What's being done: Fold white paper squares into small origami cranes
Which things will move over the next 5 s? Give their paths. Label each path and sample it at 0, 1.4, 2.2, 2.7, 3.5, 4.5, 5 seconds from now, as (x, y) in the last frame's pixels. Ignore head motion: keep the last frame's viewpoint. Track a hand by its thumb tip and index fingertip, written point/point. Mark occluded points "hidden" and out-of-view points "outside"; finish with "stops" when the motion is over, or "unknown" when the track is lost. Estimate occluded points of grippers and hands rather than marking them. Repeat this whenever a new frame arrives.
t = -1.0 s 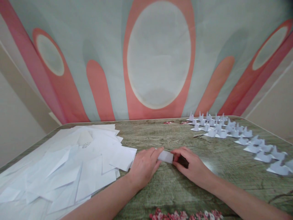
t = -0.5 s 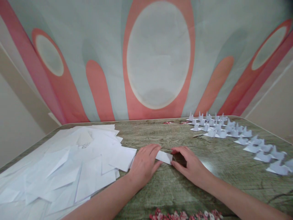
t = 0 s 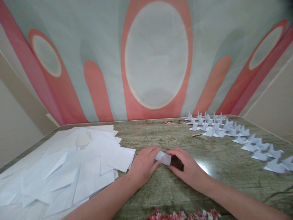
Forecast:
left hand: (160, 163)/(162, 150) (160, 168)/(161, 167) (163, 168)/(162, 167) (158, 157)/(161, 151) (167, 172)/(167, 162) (159, 164)/(161, 160) (161, 166)/(162, 157)
right hand: (172, 166)/(167, 157) (178, 159)/(171, 158) (178, 161)/(169, 163) (172, 155)/(175, 161) (171, 155)/(169, 151) (170, 162)/(168, 156) (170, 164)/(168, 157)

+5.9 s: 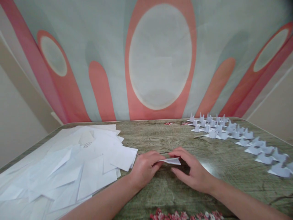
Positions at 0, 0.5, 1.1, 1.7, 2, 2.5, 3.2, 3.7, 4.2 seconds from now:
left hand: (162, 163)/(168, 162) (168, 169)/(172, 157) (168, 167)/(173, 159) (168, 167)/(173, 163) (168, 165)/(173, 163) (168, 166)/(172, 166) (175, 165)/(168, 165) (172, 160)/(169, 165) (165, 153)/(171, 158)
right hand: (176, 168)/(169, 158) (176, 167)/(169, 159) (176, 167)/(169, 162) (176, 166)/(170, 165) (175, 164)/(171, 165) (174, 166)/(171, 168) (173, 164)/(173, 171) (174, 161)/(174, 167) (174, 157)/(174, 163)

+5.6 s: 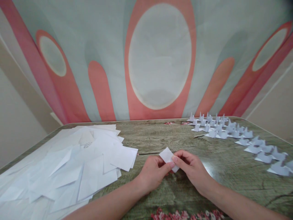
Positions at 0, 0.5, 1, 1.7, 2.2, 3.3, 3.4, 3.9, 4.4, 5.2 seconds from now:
small folded white paper: (169, 159) (170, 158) (170, 157) (173, 152) (170, 160) (167, 170) (167, 171) (171, 157) (172, 157) (169, 159)
left hand: (175, 164)/(175, 172) (176, 164)/(176, 173) (176, 166)/(175, 177) (168, 158)/(169, 168) (169, 160)/(167, 172) (164, 153)/(159, 165) (162, 152)/(157, 165) (167, 158)/(164, 170) (166, 158)/(163, 174) (167, 158)/(169, 152)
right hand: (174, 157)/(174, 162) (175, 156)/(175, 161) (175, 156)/(175, 161) (176, 154)/(175, 158) (172, 162)/(175, 168) (170, 171)/(177, 176) (170, 171)/(177, 176) (174, 158)/(178, 165) (174, 157)/(178, 166) (179, 156)/(178, 152)

